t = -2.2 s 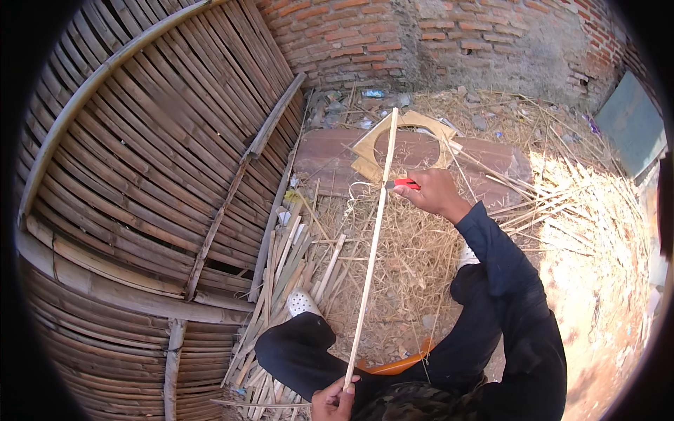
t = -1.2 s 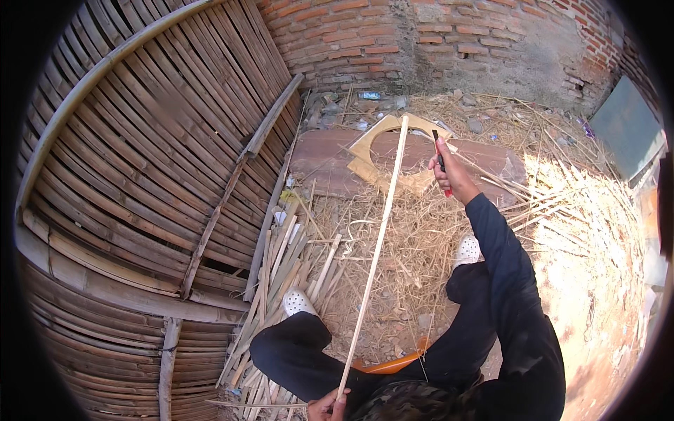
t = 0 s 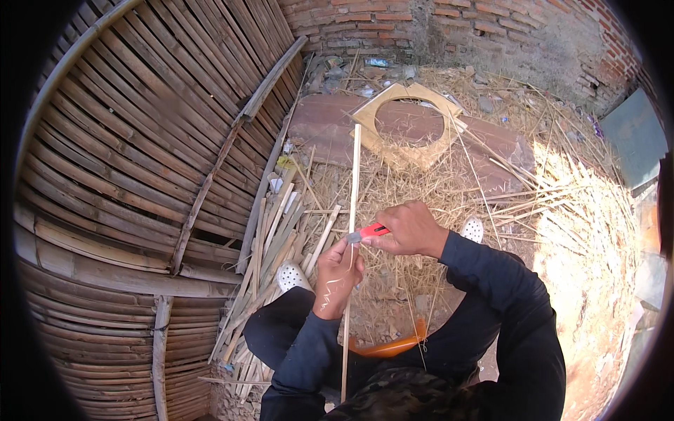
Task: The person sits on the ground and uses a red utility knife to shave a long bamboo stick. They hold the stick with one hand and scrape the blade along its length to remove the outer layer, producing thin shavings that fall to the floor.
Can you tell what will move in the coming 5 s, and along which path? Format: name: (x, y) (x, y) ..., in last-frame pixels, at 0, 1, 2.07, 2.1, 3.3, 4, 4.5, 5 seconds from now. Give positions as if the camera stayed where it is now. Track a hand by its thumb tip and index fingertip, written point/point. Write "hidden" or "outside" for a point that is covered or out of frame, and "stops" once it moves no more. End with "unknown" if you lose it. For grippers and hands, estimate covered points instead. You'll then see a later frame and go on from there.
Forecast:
long bamboo stick: (351, 261) (348, 256) (364, 261) (366, 261) (365, 268) (358, 244) (365, 245) (383, 253)
red utility knife: (373, 230) (378, 218) (387, 176) (394, 169) (397, 153) (380, 239) (382, 216) (411, 155)
left hand: (357, 241)/(364, 236) (349, 245)/(362, 242) (360, 253)/(377, 254) (363, 255)/(379, 256) (365, 270)/(383, 263) (356, 296)/(366, 280) (367, 318)/(367, 295) (371, 348)/(376, 327)
right hand: (368, 242)/(387, 228) (370, 229)/(392, 217) (379, 192)/(405, 183) (383, 184)/(409, 177) (373, 154)/(378, 171) (367, 259)/(401, 238) (366, 232)/(395, 218) (403, 144)/(429, 153)

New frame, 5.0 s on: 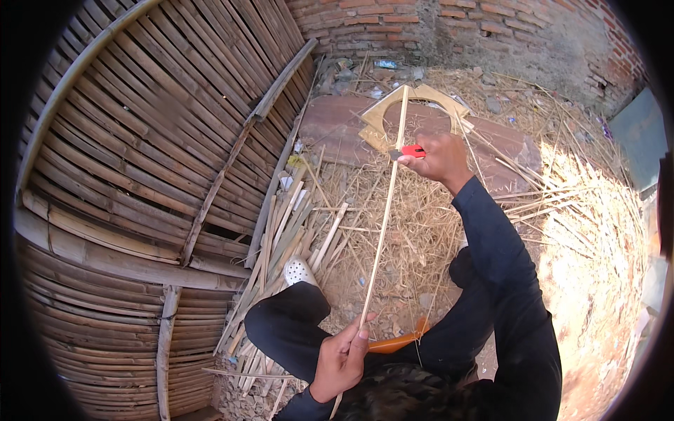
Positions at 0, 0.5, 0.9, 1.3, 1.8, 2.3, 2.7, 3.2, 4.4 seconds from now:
long bamboo stick: (381, 244) (389, 250) (387, 245) (358, 239) (370, 248) (356, 252) (348, 245) (350, 249) (359, 257)
red utility knife: (413, 152) (432, 147) (420, 144) (379, 231) (399, 169) (420, 154) (372, 236) (367, 246) (383, 204)
left hand: (366, 337)/(372, 318) (361, 327)/(378, 323) (371, 281)/(389, 284) (358, 267)/(368, 268) (368, 295)/(379, 296) (346, 297)/(363, 301) (340, 276)/(356, 283) (343, 283)/(356, 292) (354, 297)/(368, 306)
right hand: (403, 140)/(431, 150) (422, 139)/(421, 163) (396, 150)/(408, 172) (366, 253)/(398, 232) (381, 182)/(410, 175) (404, 153)/(426, 171) (358, 258)/(383, 234) (353, 266)/(381, 243) (363, 232)/(391, 221)

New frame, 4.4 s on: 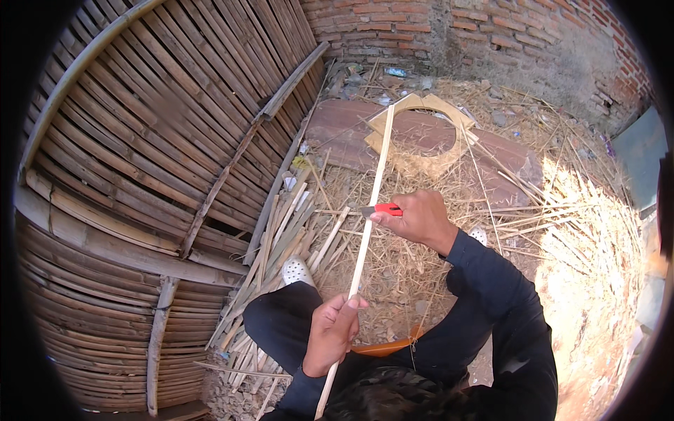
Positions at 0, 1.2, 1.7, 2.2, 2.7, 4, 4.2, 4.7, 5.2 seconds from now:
long bamboo stick: (361, 260) (372, 262) (358, 258) (356, 253) (366, 262) (354, 276) (408, 281) (339, 262) (357, 267)
red utility knife: (386, 209) (408, 158) (410, 193) (373, 251) (399, 188) (386, 198) (453, 132) (417, 183) (394, 201)
left hand: (354, 298)/(366, 307) (364, 328)/(373, 337) (346, 323)/(359, 319) (350, 308)/(361, 301) (356, 320)/(369, 319) (347, 335)/(358, 331) (349, 358)/(359, 357) (332, 334)/(340, 323) (345, 347)/(357, 335)
right hand: (366, 235)/(394, 227) (395, 162)/(420, 167) (395, 201)/(420, 202) (360, 271)/(387, 250) (383, 199)/(411, 191) (372, 212)/(400, 203) (441, 130)/(453, 155) (403, 186)/(422, 196) (377, 214)/(407, 203)

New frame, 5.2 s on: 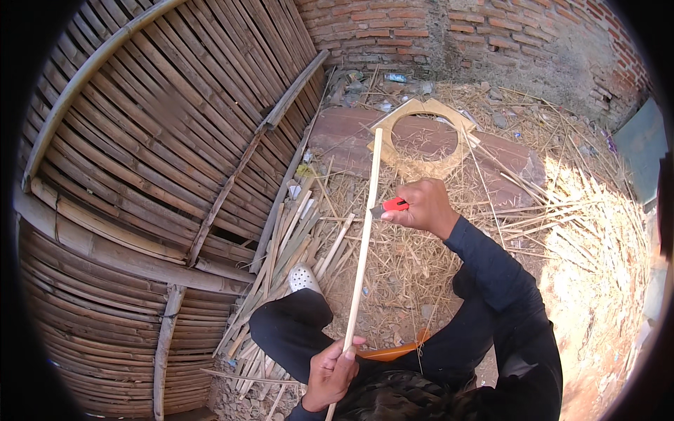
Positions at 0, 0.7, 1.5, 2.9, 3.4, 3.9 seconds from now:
long bamboo stick: (360, 272) (340, 272) (401, 287) (363, 259) (386, 296) (346, 272)
red utility knife: (395, 205) (411, 188) (454, 141) (389, 220) (454, 135) (385, 231)
left hand: (351, 351)/(362, 338) (332, 344)/(348, 337) (368, 375)/(379, 365) (371, 250)/(380, 242) (376, 289)/(387, 280) (351, 269)/(360, 252)
right hand: (379, 219)/(408, 208) (398, 194)/(417, 196) (442, 135)/(455, 162) (375, 239)/(405, 218) (447, 125)/(455, 156) (370, 244)/(397, 232)

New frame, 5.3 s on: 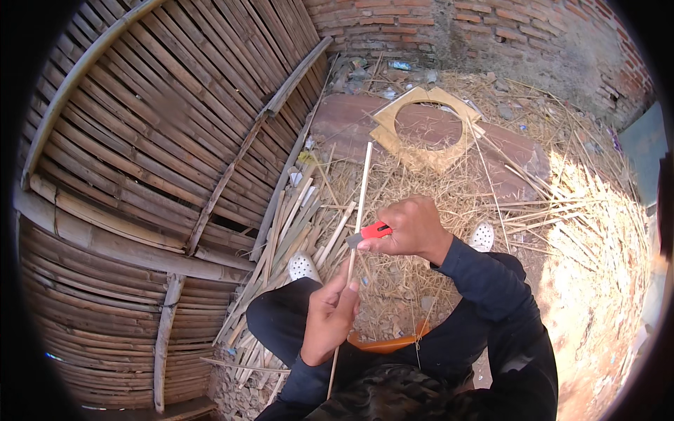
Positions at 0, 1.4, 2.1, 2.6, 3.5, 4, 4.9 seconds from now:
long bamboo stick: (351, 268) (361, 284) (350, 290) (349, 285) (345, 285) (341, 287) (339, 285)
red utility knife: (375, 232) (391, 182) (391, 201) (373, 239) (368, 245) (372, 217) (368, 252)
left hand: (359, 284)/(355, 258) (364, 298)/(367, 275) (348, 299)/(359, 280) (354, 298)/(359, 278) (342, 299)/(357, 286) (344, 296)/(350, 282) (342, 299)/(345, 279)
right hand: (360, 244)/(390, 227) (374, 192)/(402, 191) (374, 212)/(402, 215) (356, 256)/(381, 240) (353, 260)/(382, 245) (357, 236)/(388, 220) (352, 271)/(385, 248)

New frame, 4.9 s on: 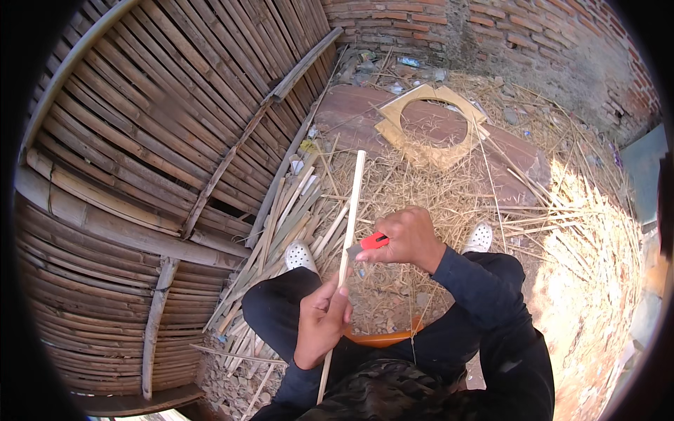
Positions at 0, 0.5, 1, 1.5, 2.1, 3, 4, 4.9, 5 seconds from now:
long bamboo stick: (343, 275) (370, 289) (350, 280) (357, 283) (371, 267) (361, 229) (377, 239) (367, 233) (367, 231)
red utility knife: (374, 242) (431, 153) (376, 243) (398, 185) (418, 167) (378, 242) (412, 167) (384, 246) (388, 229)
left hand: (346, 289)/(350, 269) (368, 311)/(377, 295) (354, 296)/(357, 277) (360, 302)/(365, 282) (367, 290)/(376, 274) (353, 304)/(349, 278) (358, 333)/(356, 306) (358, 285)/(365, 269) (358, 285)/(365, 268)
right hand: (357, 261)/(390, 240) (413, 153)/(436, 170) (360, 263)/(388, 244) (385, 183)/(415, 186) (395, 169)/(404, 185) (361, 262)/(395, 243) (394, 174)/(419, 173) (372, 260)/(401, 242) (374, 247)/(402, 231)

